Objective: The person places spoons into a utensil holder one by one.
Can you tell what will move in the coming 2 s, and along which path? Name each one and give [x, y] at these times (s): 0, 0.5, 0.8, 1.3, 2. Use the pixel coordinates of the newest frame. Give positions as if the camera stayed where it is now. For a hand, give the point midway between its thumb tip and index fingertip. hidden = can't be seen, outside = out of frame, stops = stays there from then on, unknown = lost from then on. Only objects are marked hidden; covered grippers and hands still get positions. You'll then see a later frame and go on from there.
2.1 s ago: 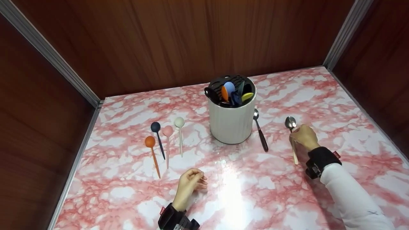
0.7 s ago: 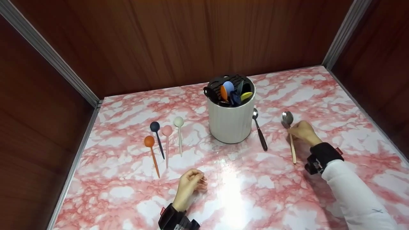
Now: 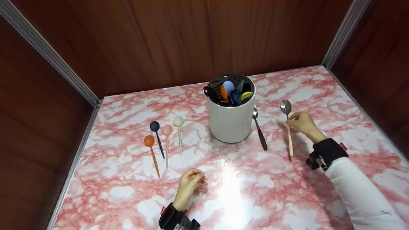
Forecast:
metal spoon with cream handle: [288, 127] [287, 121] [286, 115] [284, 105] hidden
right hand: [290, 120] [289, 114] [288, 108] [286, 97] unknown

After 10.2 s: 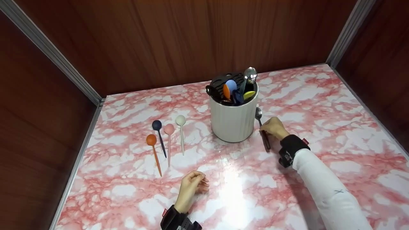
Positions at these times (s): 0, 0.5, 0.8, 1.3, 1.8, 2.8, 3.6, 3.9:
metal spoon with dark handle: [263, 130] [262, 127] [267, 119] [275, 107] [280, 90] [276, 70] [264, 56] hidden
right hand: [264, 127] [264, 125] [270, 117] [277, 104] [282, 89] [278, 72] [266, 58] unknown

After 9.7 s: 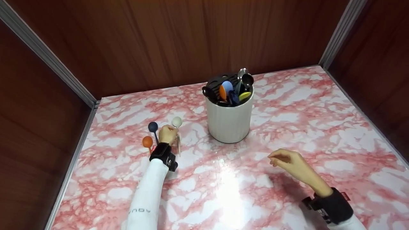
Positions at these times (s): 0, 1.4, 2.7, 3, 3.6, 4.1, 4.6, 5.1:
white plastic spoon: [178, 135] [180, 137] [189, 137] [193, 142] [207, 149] [217, 156] [223, 158] [228, 160]
left hand: [180, 128] [181, 131] [192, 130] [196, 135] [209, 144] [218, 150] [224, 152] [229, 154]
right hand: [272, 156] [275, 159] [273, 159] [271, 159] [266, 159] [258, 157] [246, 160] [240, 164]

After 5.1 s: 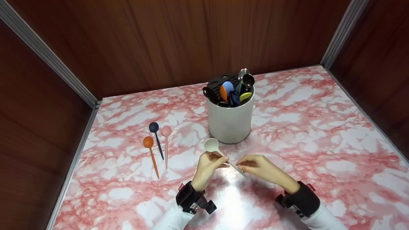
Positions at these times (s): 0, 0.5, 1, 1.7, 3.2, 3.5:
white plastic spoon: [228, 161] [231, 162] [233, 163] [243, 150] [265, 63] hidden
left hand: [230, 155] [234, 157] [235, 158] [223, 158] [214, 165] unknown
right hand: [240, 165] [239, 165] [238, 166] [248, 152] [265, 75] unknown

